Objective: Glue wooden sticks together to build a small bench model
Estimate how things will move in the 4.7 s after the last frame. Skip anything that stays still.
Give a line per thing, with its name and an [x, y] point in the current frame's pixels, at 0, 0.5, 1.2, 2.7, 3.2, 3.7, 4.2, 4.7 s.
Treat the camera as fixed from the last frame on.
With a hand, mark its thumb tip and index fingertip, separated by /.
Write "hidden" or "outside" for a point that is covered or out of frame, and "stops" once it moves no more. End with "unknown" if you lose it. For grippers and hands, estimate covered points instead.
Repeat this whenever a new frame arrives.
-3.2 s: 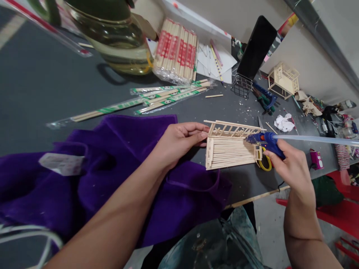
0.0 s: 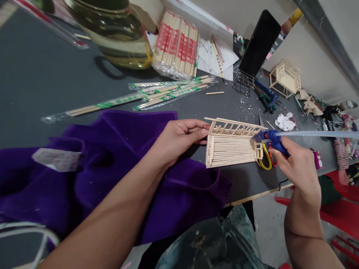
blue hot glue gun: [272, 137] [272, 138] [282, 139] [288, 132] [286, 136] stops
left hand: [215, 133]/[212, 131] [216, 132]/[212, 131] [216, 132]/[212, 131] [222, 138]/[212, 132] [220, 138]/[210, 133] [214, 140]/[210, 133] [217, 145]/[213, 133] [216, 145]/[213, 133]
right hand: [272, 147]/[274, 149] [272, 148]/[276, 150] [277, 149]/[279, 146] [290, 137]/[288, 141] [258, 143]/[256, 134] [254, 145]/[254, 135] stops

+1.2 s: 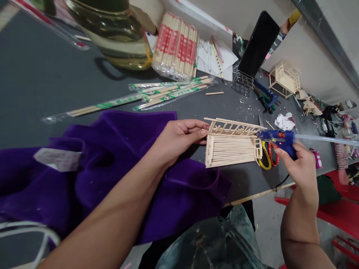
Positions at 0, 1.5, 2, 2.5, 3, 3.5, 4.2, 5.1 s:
blue hot glue gun: [282, 139] [287, 132] [286, 137] stops
left hand: [215, 132]/[211, 131] [222, 138]/[212, 132] [220, 138]/[210, 133] [214, 140]/[209, 133] [216, 145]/[212, 134] [215, 145]/[212, 133] [217, 145]/[213, 134] [213, 146]/[213, 134]
right hand: [277, 149]/[278, 146] [289, 137]/[287, 141] [258, 143]/[256, 134] [254, 145]/[254, 135] stops

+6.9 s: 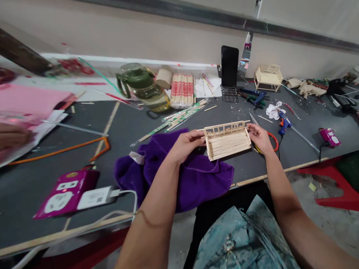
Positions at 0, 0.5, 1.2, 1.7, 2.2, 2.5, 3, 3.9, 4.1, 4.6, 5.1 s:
blue hot glue gun: [284, 123] [284, 123] [284, 123] [284, 123] [284, 123] [284, 123] [284, 123] [284, 121] [284, 121] [288, 119] [277, 124]
right hand: [246, 134]/[245, 125] [247, 135]/[245, 126] [246, 134]/[245, 126] [246, 134]/[246, 126] [246, 135]/[245, 126] [246, 134]/[245, 126] [246, 135]/[245, 127] [284, 125]/[286, 133] [281, 126]/[285, 130] [287, 119]/[287, 124] [268, 132]/[269, 131]

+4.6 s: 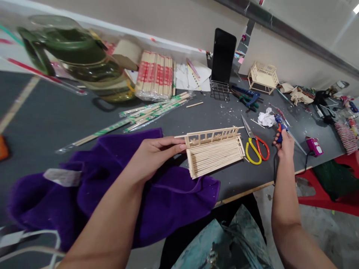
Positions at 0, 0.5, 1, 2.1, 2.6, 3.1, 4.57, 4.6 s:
blue hot glue gun: [281, 127] [273, 136] [222, 152] [219, 152] [226, 152] [222, 151] [217, 150] [217, 151]
right hand: [281, 128]/[280, 132] [267, 146]/[267, 144] [219, 164]/[218, 155] [216, 164]/[217, 154] [224, 165]/[226, 160] [219, 163]/[219, 153] [215, 162]/[214, 152] [216, 162]/[215, 153]

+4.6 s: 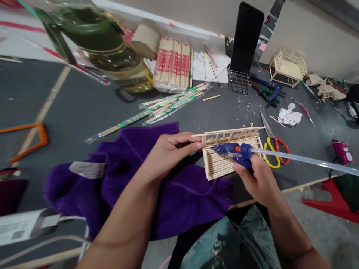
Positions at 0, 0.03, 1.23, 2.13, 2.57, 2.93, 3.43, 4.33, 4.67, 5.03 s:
blue hot glue gun: [237, 152] [237, 153] [235, 153] [248, 150] [249, 151] [252, 149] [258, 148] [252, 151] [250, 150] [257, 149]
right hand: [234, 165]/[232, 152] [235, 165]/[233, 153] [233, 164]/[230, 155] [244, 163]/[242, 150] [245, 163]/[244, 150] [248, 161]/[248, 149] [252, 161]/[253, 150] [247, 163]/[245, 152] [246, 163]/[244, 152] [252, 162]/[252, 149]

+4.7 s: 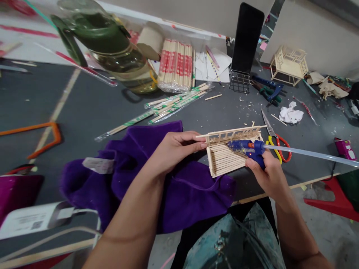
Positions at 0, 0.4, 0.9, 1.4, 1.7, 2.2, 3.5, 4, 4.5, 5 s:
wooden stick bench model: [233, 151] [233, 151] [235, 152] [235, 152] [235, 151] [236, 151] [243, 138] stops
blue hot glue gun: [251, 147] [258, 146] [264, 146] [269, 145] [273, 144] [285, 142] [288, 130] [285, 130] stops
left hand: [211, 146]/[209, 143] [211, 146]/[209, 142] [211, 146]/[210, 142] [210, 146]/[210, 140] [210, 146]/[210, 140] [210, 147]/[210, 141] [223, 135]/[217, 129] [222, 133]/[215, 129] stops
right hand: [247, 160]/[246, 149] [253, 159]/[253, 146] [259, 156]/[260, 146] [263, 155]/[265, 146] [266, 155]/[268, 147] [276, 152]/[278, 145] [271, 134]/[277, 134] [270, 134]/[276, 133] stops

